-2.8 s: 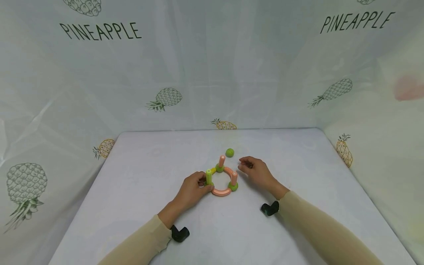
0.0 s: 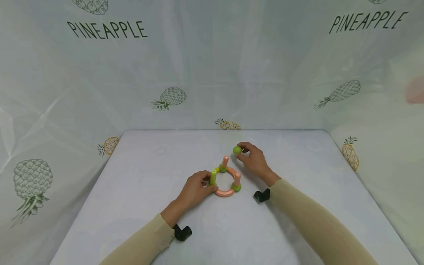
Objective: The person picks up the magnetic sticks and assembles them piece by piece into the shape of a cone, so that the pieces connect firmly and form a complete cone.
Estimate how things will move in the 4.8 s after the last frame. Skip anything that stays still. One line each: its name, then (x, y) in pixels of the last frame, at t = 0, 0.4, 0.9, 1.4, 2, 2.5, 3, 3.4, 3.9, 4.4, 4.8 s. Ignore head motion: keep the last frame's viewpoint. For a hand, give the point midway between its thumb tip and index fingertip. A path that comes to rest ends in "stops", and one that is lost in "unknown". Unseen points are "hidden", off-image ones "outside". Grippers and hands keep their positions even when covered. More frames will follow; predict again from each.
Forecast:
green magnetic ball: (237, 150) (237, 148) (232, 148) (228, 155) (226, 157) (224, 160) stops
right hand: (238, 151) (237, 150) (234, 149) (228, 156) (227, 160) (224, 163) stops

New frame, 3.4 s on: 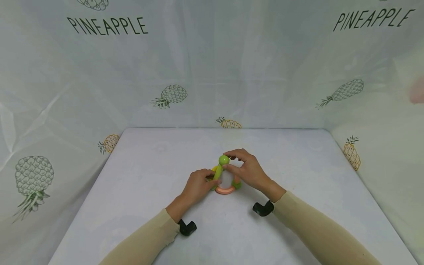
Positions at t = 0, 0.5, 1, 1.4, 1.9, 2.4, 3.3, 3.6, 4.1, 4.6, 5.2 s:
pink magnetic stick: (237, 179) (237, 179) (237, 179) (237, 179) (237, 178) (238, 178) (234, 173) stops
left hand: (220, 181) (220, 181) (220, 181) (220, 181) (218, 167) (227, 161) stops
right hand: (224, 163) (223, 163) (224, 163) (227, 163) (237, 176) (239, 182) (234, 179) stops

